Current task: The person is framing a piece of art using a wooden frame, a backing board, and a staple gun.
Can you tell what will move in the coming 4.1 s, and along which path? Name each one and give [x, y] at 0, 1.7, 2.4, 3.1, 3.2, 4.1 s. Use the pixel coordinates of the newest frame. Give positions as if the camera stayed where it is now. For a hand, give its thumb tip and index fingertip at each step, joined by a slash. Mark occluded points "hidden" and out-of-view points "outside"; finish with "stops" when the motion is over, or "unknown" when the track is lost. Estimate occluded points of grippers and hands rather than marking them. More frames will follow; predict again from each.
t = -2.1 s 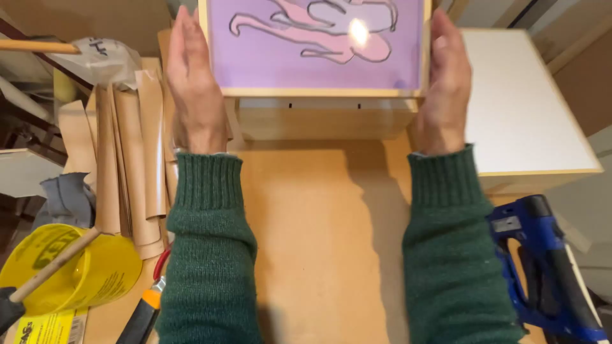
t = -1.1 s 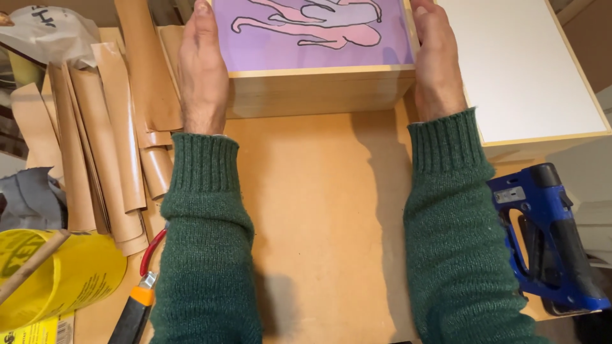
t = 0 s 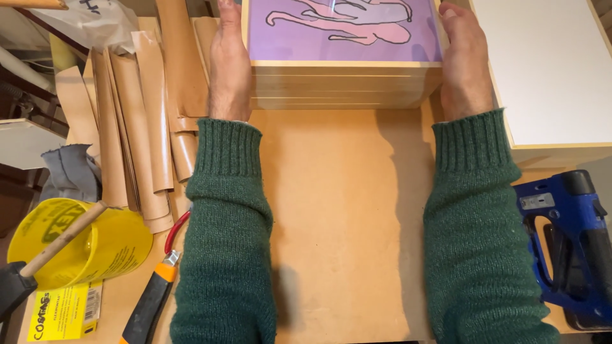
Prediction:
wooden frame with purple artwork: [342, 17] [375, 28] [375, 28] hidden hidden hidden
wooden frame with white backing board: [549, 65] [549, 65] [579, 83] [365, 237] [348, 239] [339, 230]
left hand: [221, 4]/[247, 3] [555, 80]/[544, 45] outside/[521, 32] outside/[283, 268] [297, 341]/[270, 263] [266, 275]/[237, 232]

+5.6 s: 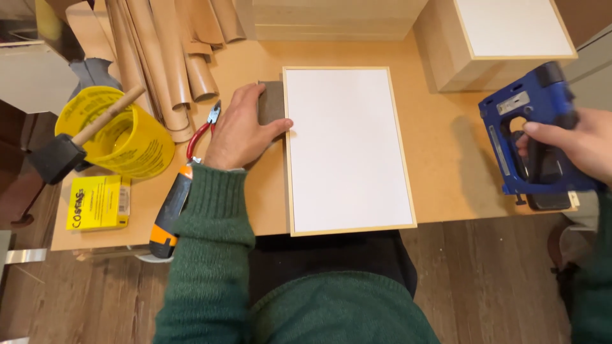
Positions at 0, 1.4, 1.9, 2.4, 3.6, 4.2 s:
blue and black staple gun: [537, 134] [336, 83] [332, 86] [331, 81] [341, 175] [339, 172]
gray-faced wooden block: [272, 105] [266, 93] [266, 93] [264, 91] [270, 169] [270, 167]
left hand: [289, 122]/[260, 84] [301, 112]/[268, 78] [299, 112]/[269, 77] [298, 110]/[268, 76] [301, 198]/[271, 155] [302, 195]/[272, 154]
right hand: [532, 124]/[529, 127] [324, 97]/[347, 79] [313, 102]/[349, 99] [309, 92]/[350, 86] [318, 191]/[359, 177] [317, 187]/[355, 179]

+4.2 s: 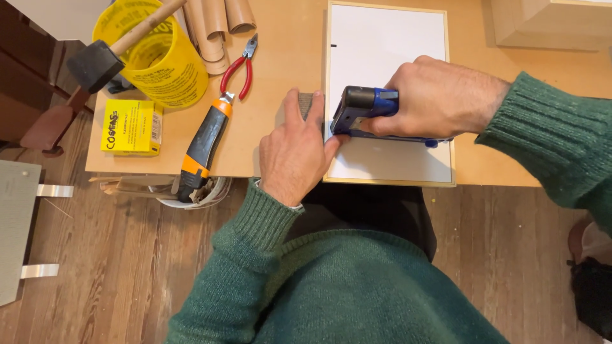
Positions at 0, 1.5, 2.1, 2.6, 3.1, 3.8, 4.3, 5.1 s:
blue and black staple gun: [390, 115] [294, 91] [294, 91] [294, 91] [290, 92] [285, 76] [392, 18] [412, 24]
gray-faced wooden block: [309, 111] [348, 237] [421, 115] [388, 126] [474, 110] [458, 59] stops
left hand: [343, 141]/[316, 93] [367, 305]/[337, 194] [411, 152]/[400, 94] [319, 103]/[276, 54] [299, 97]/[281, 91] [276, 78]/[285, 63] [381, 28]/outside [411, 34]/[409, 8]
right hand: [365, 128]/[405, 125] [328, 78]/[318, 94] [453, 125]/[443, 104] [401, 142]/[404, 98] [464, 137]/[482, 97] [460, 78]/[474, 43] [450, 97]/[470, 43] [450, 97]/[468, 34]

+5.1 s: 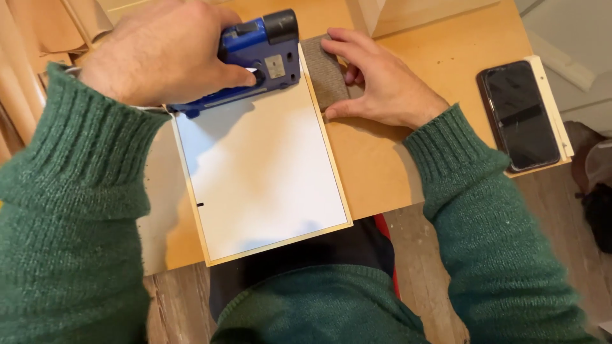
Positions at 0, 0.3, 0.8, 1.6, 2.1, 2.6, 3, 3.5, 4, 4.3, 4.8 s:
blue and black staple gun: [239, 65] [242, 64] [246, 66] [242, 64] [242, 61] [239, 62] [241, 65] [243, 64] [272, 152] [279, 153] [281, 152]
gray-faced wooden block: [325, 74] [324, 70] [325, 69] [326, 73] [326, 72] [324, 72] [326, 75] [327, 74] [348, 139] [352, 143] [353, 143]
left hand: [241, 78]/[231, 47] [238, 73]/[231, 38] [249, 76]/[238, 42] [235, 84]/[223, 46] [247, 81]/[214, 84] [242, 78]/[211, 77] [240, 78]/[199, 69] [244, 83]/[213, 72] [262, 169]/[240, 155] [273, 173]/[246, 160] [276, 173]/[242, 162]
right hand: [329, 120]/[324, 43] [327, 118]/[321, 41] [327, 120]/[321, 43] [328, 121]/[322, 44] [328, 119]/[321, 43] [328, 119]/[320, 45] [329, 121]/[322, 47] [330, 119]/[323, 48] [351, 180]/[344, 105] [353, 186]/[347, 111] [352, 187]/[347, 111]

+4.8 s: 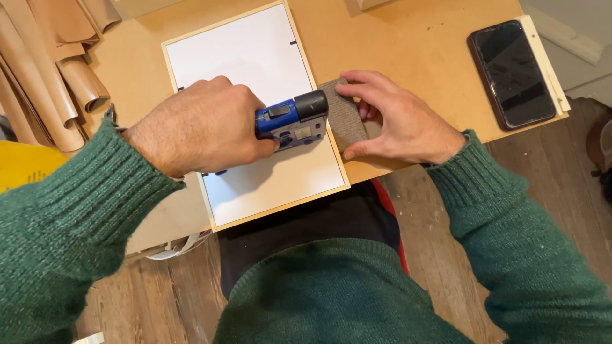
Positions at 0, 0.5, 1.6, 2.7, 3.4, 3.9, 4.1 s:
wooden frame with white backing board: [253, 112] [253, 112] [253, 112] [246, 129] [240, 124] [230, 138] [230, 138]
blue and black staple gun: [274, 126] [272, 126] [90, 122] [81, 131] stops
gray-faced wooden block: [343, 115] [342, 115] [365, 90] stops
left hand: [269, 146]/[238, 138] [262, 143]/[236, 136] [89, 118]/[73, 87] [179, 182]/[150, 151] [182, 179]/[168, 153] [181, 181]/[168, 157] [175, 178]/[157, 154]
right hand: [347, 161]/[339, 86] [345, 159]/[338, 86] [296, 66]/[297, 33] [294, 56]/[303, 56] [292, 73]/[306, 69] [258, 138]/[255, 77] outside/[259, 333]

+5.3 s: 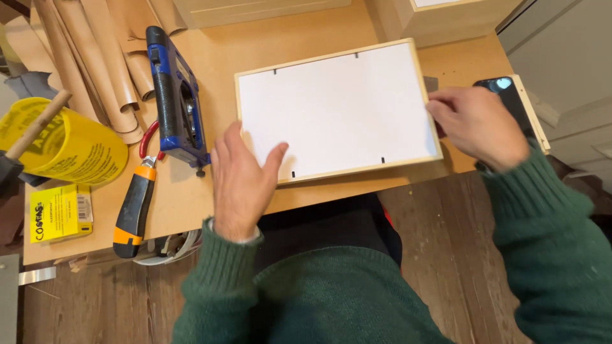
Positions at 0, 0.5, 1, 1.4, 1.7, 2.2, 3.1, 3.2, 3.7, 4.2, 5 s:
wooden frame with white backing board: [335, 113] [313, 113] [316, 104] [326, 92] [331, 89] stops
blue and black staple gun: [176, 99] [176, 99] [176, 99] [176, 99] [176, 99] [176, 99] [329, 47] [345, 45] [319, 46] [288, 42] [287, 45]
gray-faced wooden block: [431, 88] [431, 88] [431, 88] [440, 104] [444, 105] [253, 215] [210, 98] [219, 88] [211, 88] stops
left hand: [283, 146]/[233, 121] [280, 161]/[228, 129] [295, 162]/[238, 118] [310, 151]/[254, 108] [322, 161]/[274, 109] [300, 242]/[268, 189] [215, 91]/[188, 73] [222, 85]/[203, 74] [233, 128]/[206, 73] [233, 122]/[204, 66] [232, 121]/[203, 67]
right hand: [429, 106]/[425, 105] [395, 104]/[402, 106] [415, 108]/[418, 94] [434, 131]/[450, 102] [449, 132]/[468, 102] [252, 121]/[243, 99] [312, 59]/[330, 57] [327, 62]/[353, 56] [308, 66]/[327, 45] [278, 58]/[287, 30] [274, 64]/[291, 55]

